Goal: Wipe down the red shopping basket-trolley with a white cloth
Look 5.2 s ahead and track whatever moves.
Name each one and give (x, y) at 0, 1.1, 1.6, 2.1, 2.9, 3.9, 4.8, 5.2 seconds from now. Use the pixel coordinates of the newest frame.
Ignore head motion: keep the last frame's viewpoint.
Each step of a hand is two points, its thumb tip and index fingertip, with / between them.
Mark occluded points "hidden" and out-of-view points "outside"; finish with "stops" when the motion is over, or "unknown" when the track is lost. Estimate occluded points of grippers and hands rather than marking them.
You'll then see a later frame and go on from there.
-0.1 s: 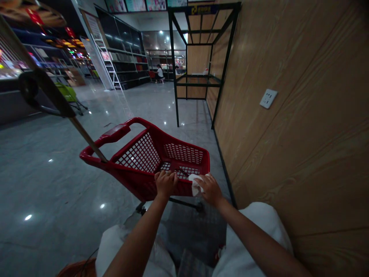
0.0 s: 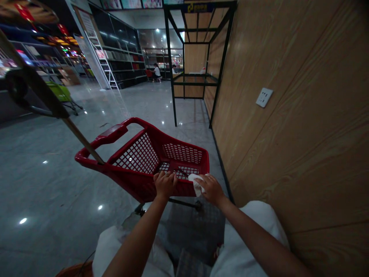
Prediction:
red shopping basket-trolley: (153, 163) (153, 160) (153, 163) (149, 163) (150, 170) (185, 158) (202, 153) (203, 152)
white cloth: (196, 183) (177, 189) (181, 191) (174, 199) (174, 200) (191, 195) (201, 179) (215, 182)
left hand: (175, 175)/(174, 180) (161, 182)/(162, 178) (170, 189)/(175, 183) (152, 190)/(153, 177) (141, 198)/(140, 180) (186, 188)/(183, 176) (189, 173)/(192, 166) (195, 173)/(197, 166)
right hand: (203, 189)/(194, 180) (183, 195)/(174, 188) (189, 194)/(179, 191) (165, 199)/(160, 194) (175, 202)/(174, 198) (186, 192)/(183, 186) (203, 182)/(198, 178) (203, 180)/(200, 178)

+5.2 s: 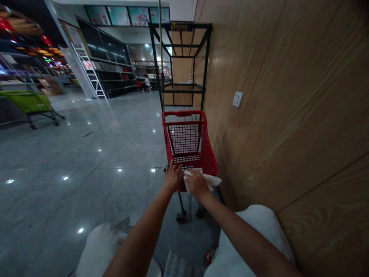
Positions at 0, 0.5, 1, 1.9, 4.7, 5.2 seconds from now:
red shopping basket-trolley: (187, 152) (183, 159) (180, 171) (183, 167) (182, 172) (182, 172)
white cloth: (200, 179) (200, 185) (193, 208) (201, 205) (193, 233) (198, 244)
left hand: (181, 172)/(183, 165) (173, 183)/(177, 172) (167, 197)/(174, 182) (173, 196)/(179, 182) (150, 227)/(146, 202) (169, 253)/(166, 239)
right hand: (189, 177)/(185, 176) (201, 185)/(196, 182) (192, 202)/(184, 198) (190, 199)/(185, 197) unknown

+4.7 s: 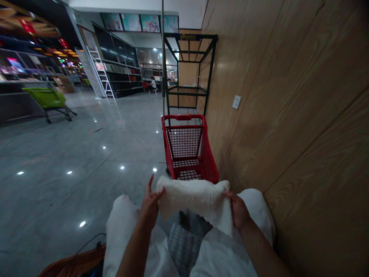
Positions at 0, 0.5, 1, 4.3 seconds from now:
white cloth: (194, 199) (198, 205) (197, 198) (204, 178)
left hand: (164, 189)/(158, 178) (177, 208)/(174, 201) (198, 213)/(198, 210) unknown

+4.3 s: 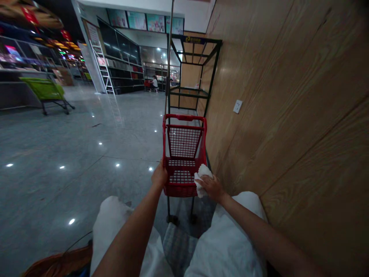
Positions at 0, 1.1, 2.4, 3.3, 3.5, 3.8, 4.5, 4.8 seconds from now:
white cloth: (202, 178) (188, 169) (192, 158) (190, 163) (189, 162) (196, 161) (200, 160) (199, 160)
right hand: (201, 184)/(194, 181) (177, 172)/(177, 172) (186, 160)/(184, 159) (178, 167)/(177, 162) (177, 169)/(177, 163) (187, 167)/(186, 163) (194, 167)/(190, 165) (195, 166)/(191, 164)

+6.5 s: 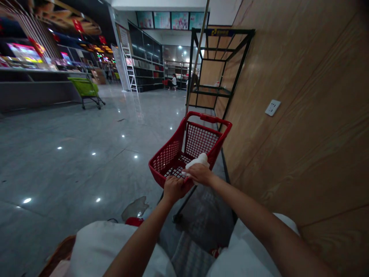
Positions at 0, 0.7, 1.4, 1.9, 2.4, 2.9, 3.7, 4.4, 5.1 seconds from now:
red shopping basket-trolley: (187, 152) (193, 159) (210, 165) (213, 163) (212, 163) (213, 164) (205, 167) stops
white cloth: (197, 162) (193, 177) (224, 175) (206, 177) (237, 169) (205, 174) (213, 173) (205, 176) (230, 175)
left hand: (187, 183)/(183, 186) (175, 189)/(171, 189) (182, 186)/(180, 183) (183, 180)/(185, 176) (182, 181)/(183, 179) (181, 180)/(182, 178) (184, 181)/(188, 171) (186, 185)/(186, 171) (187, 185)/(187, 172)
right hand: (188, 177)/(184, 172) (194, 179)/(187, 169) (217, 176)/(216, 171) (197, 179)/(197, 172) (225, 172)/(224, 168) (197, 176)/(195, 173) (204, 174)/(201, 171) (191, 175)/(189, 170) (211, 174)/(209, 168)

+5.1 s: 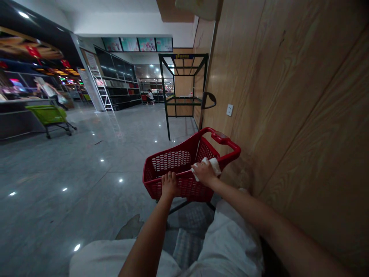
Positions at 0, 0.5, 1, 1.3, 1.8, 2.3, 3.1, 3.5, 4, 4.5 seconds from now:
red shopping basket-trolley: (187, 167) (187, 167) (188, 166) (184, 168) (178, 162) (166, 162) (159, 164) (164, 163) (173, 163) (180, 162)
white cloth: (208, 168) (215, 163) (208, 166) (223, 156) (212, 152) (185, 154) (177, 150) (198, 150) (200, 155) (192, 166)
left hand: (175, 186)/(174, 175) (174, 188)/(174, 177) (177, 188)/(177, 176) (169, 184)/(172, 175) (161, 170)/(163, 161) (176, 158)/(176, 159) (182, 163)/(174, 164) (184, 169)/(172, 169) (161, 163)/(158, 163) (154, 154)/(156, 153)
right hand: (193, 171)/(191, 167) (209, 167)/(204, 163) (203, 170)/(196, 168) (226, 158)/(218, 155) (210, 157)/(206, 153) (188, 159)/(178, 157) (172, 157)/(170, 155) (194, 145)/(192, 148) (199, 151)/(198, 154) (191, 166)/(186, 161)

